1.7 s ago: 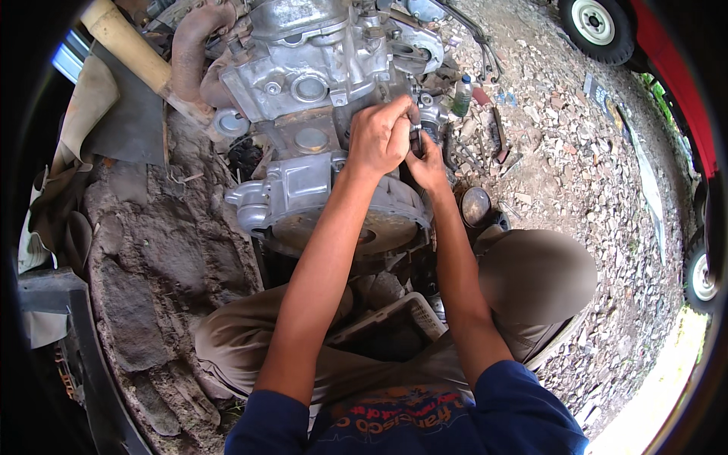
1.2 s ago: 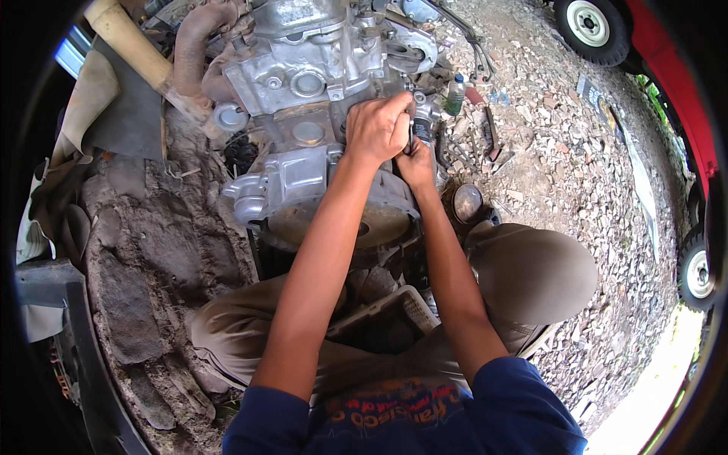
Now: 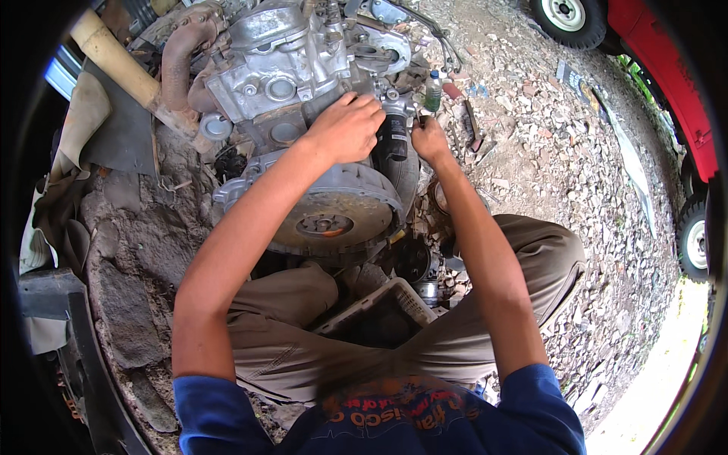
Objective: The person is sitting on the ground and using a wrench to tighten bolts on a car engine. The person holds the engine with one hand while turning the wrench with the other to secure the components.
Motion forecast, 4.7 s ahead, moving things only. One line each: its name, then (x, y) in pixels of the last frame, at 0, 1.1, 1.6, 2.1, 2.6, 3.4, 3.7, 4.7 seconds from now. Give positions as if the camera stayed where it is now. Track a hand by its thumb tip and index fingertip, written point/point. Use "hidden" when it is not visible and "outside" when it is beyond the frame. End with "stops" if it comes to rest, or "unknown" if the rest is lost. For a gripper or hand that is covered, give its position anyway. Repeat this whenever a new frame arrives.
silver metal wrench: (419, 118) (384, 108) (386, 67) (387, 77) (389, 104) (388, 127) (386, 103) (382, 66)
left hand: (370, 134)/(378, 112) (345, 165)/(350, 160) stops
right hand: (414, 121)/(420, 123) (383, 123)/(392, 119) (375, 65)/(392, 71) (376, 76)/(388, 86) (385, 108)/(381, 104) (379, 125)/(387, 135) (392, 77)/(379, 90) (373, 70)/(389, 78)

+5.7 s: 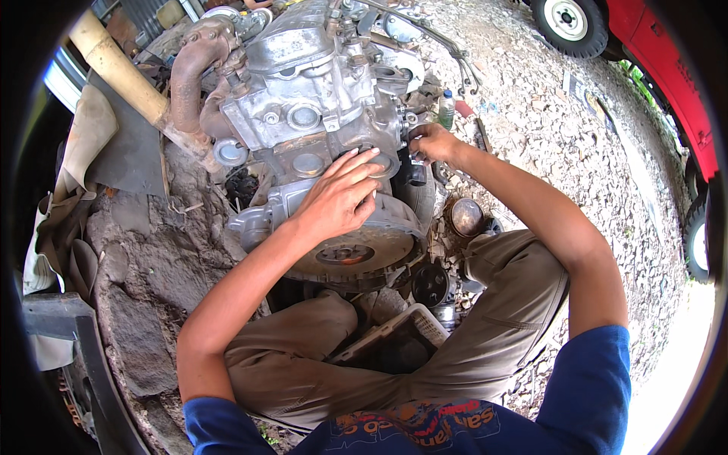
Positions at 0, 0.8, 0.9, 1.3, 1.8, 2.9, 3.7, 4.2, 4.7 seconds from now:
silver metal wrench: (413, 139) (421, 132) (423, 132) (421, 140) (418, 137) (416, 152) stops
right hand: (408, 146)/(407, 142) (421, 123)/(415, 129) (422, 115)/(411, 125) (403, 131)/(404, 131) (414, 137)/(417, 131) (407, 134)/(410, 126) (401, 125)/(402, 130) (410, 133)/(409, 126) (409, 133)/(411, 125)

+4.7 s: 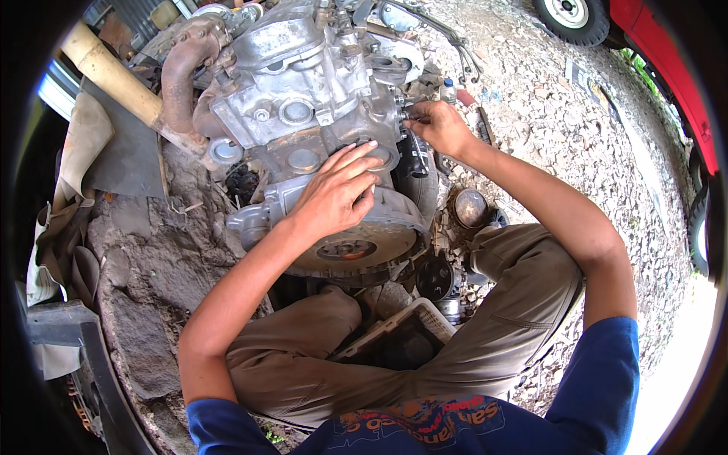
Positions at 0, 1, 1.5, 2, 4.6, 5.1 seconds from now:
silver metal wrench: (416, 146) (410, 150) (411, 127) (413, 145) (410, 141) (409, 147)

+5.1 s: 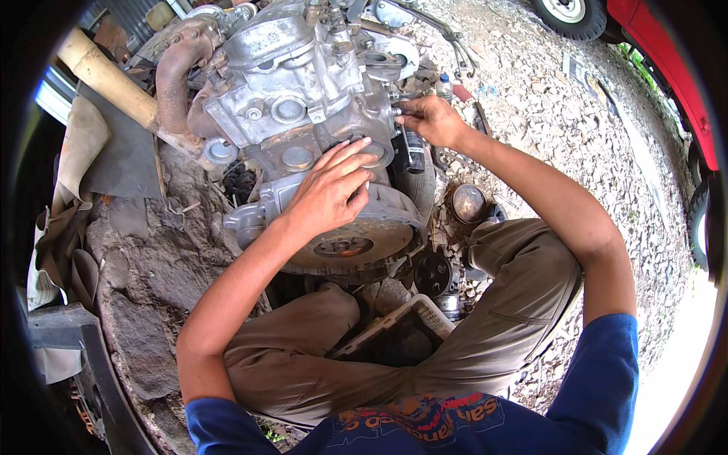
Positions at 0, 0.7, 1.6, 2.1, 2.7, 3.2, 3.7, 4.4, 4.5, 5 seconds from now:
silver metal wrench: (405, 142) (407, 146) (404, 136) (407, 135) (406, 130) (408, 129) (407, 127) (403, 133) (399, 127) (402, 121)
right hand: (400, 121)/(403, 112) (399, 121)/(407, 120) (396, 149)/(406, 151) (402, 148)/(413, 144) (402, 139)/(407, 132) (406, 140)/(410, 129) (410, 144)/(411, 130) (398, 148)/(408, 146) (398, 136)/(404, 152) (401, 128)/(403, 154)

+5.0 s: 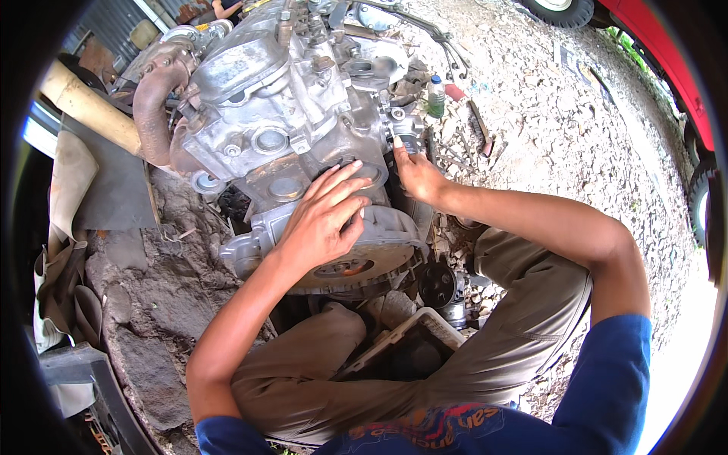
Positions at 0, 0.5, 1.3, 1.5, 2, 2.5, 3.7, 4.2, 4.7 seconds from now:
silver metal wrench: (394, 132) (391, 134) (400, 132) (397, 134) (394, 129) (391, 127) (397, 119) (397, 118) (400, 93)
right hand: (393, 140)/(397, 166) (398, 137)/(394, 167) (403, 135)/(405, 165) (403, 132)/(400, 171) (394, 133)/(396, 166) (395, 128)/(397, 163) (402, 115)/(401, 149) (395, 112)/(397, 147) (386, 96)/(392, 110)

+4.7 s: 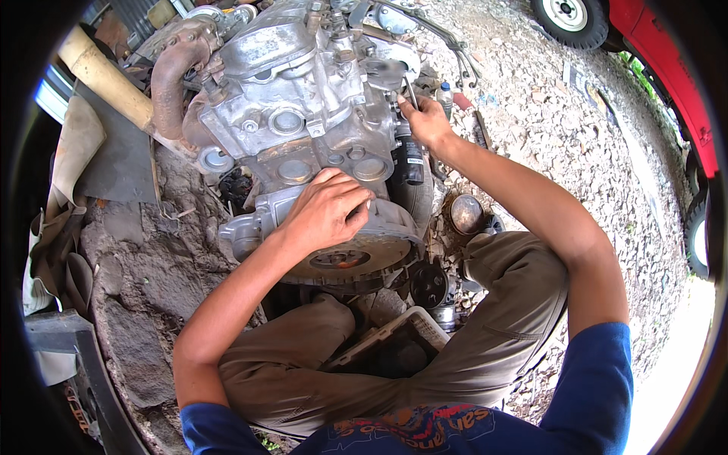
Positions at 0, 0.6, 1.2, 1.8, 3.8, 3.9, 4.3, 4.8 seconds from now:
silver metal wrench: (412, 96) (407, 92) (410, 132) (406, 131) (402, 92) (404, 91) (400, 90) (419, 85)
right hand: (398, 96)/(402, 111) (404, 94)/(406, 110) (406, 150)/(408, 124) (409, 153)/(404, 124) (399, 97)/(395, 81) (406, 100)/(396, 81) (412, 102)/(395, 88) (421, 93)/(423, 85)

